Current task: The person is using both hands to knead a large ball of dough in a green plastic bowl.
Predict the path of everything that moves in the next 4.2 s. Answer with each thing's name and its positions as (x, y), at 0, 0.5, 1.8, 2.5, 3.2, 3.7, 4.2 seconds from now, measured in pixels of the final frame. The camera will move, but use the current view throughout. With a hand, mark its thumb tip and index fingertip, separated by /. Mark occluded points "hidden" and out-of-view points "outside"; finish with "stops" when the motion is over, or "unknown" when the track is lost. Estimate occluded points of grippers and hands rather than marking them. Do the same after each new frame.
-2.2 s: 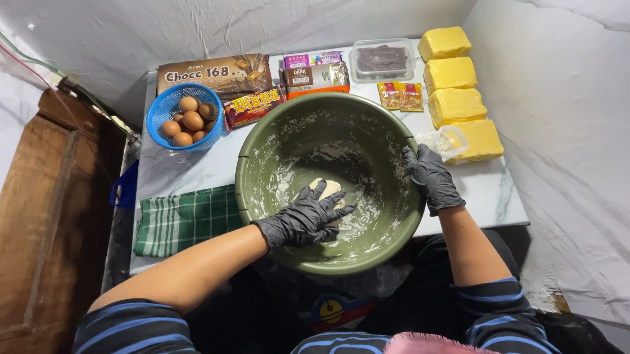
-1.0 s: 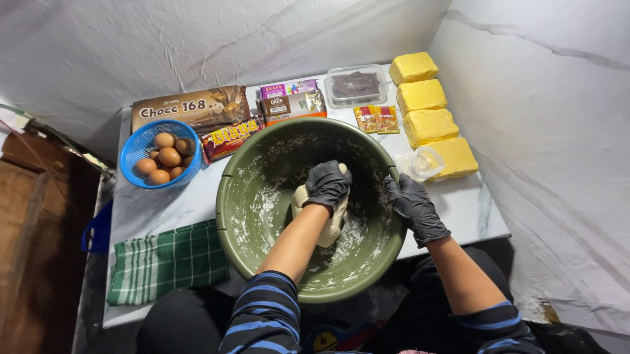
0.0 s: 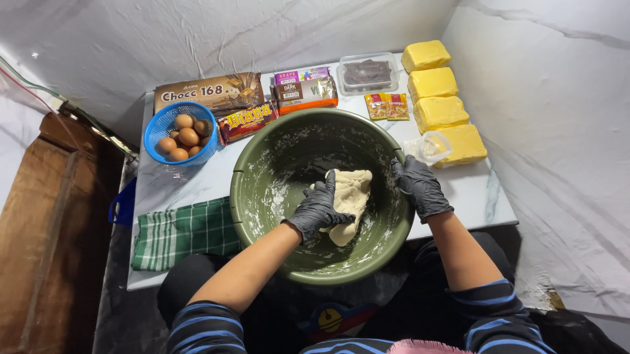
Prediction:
left hand: (356, 219)/(329, 171) (351, 209)/(325, 171) (365, 214)/(370, 178) (345, 184)/(332, 172) (371, 212)/(369, 165) (361, 184)/(349, 164) (364, 178)/(355, 169)

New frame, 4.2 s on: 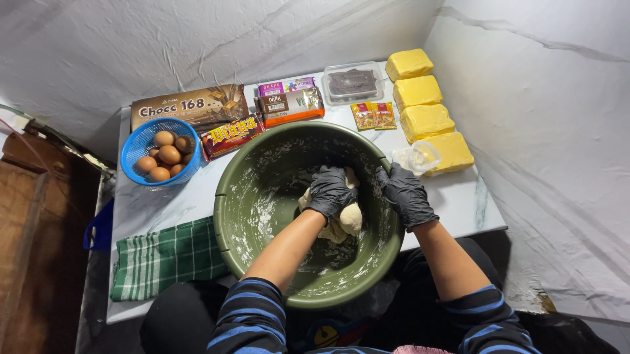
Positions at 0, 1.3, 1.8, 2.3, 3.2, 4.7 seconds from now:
ball of pale dough: (336, 206) (336, 207) (324, 236) (322, 234) (327, 209) (347, 202)
left hand: (354, 191)/(344, 182) (350, 168)/(341, 176) (338, 231)/(315, 228) (348, 235)/(348, 194) (345, 177)/(336, 177) (368, 190)/(357, 176)

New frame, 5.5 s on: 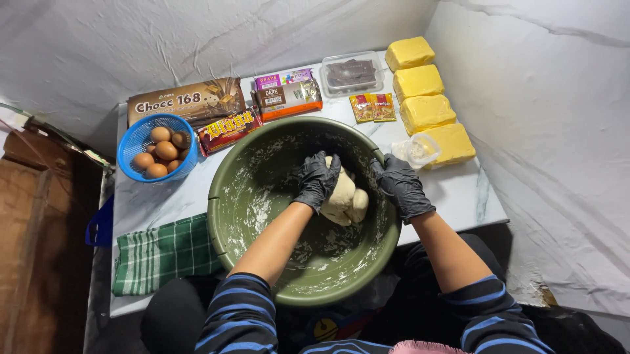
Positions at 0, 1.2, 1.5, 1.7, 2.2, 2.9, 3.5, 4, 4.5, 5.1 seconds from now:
ball of pale dough: (340, 195) (341, 195) (341, 197) (337, 182) (332, 185) (322, 201) (302, 237) (307, 238) (302, 228) (307, 204)
left hand: (335, 155)/(326, 157) (353, 217)/(355, 170) (353, 208)/(347, 168) (345, 173)/(324, 159) (340, 197)/(358, 178) (349, 209)/(351, 174) (304, 235)/(302, 206) (313, 234)/(325, 221) (334, 237)/(327, 217) (327, 173)/(314, 179)

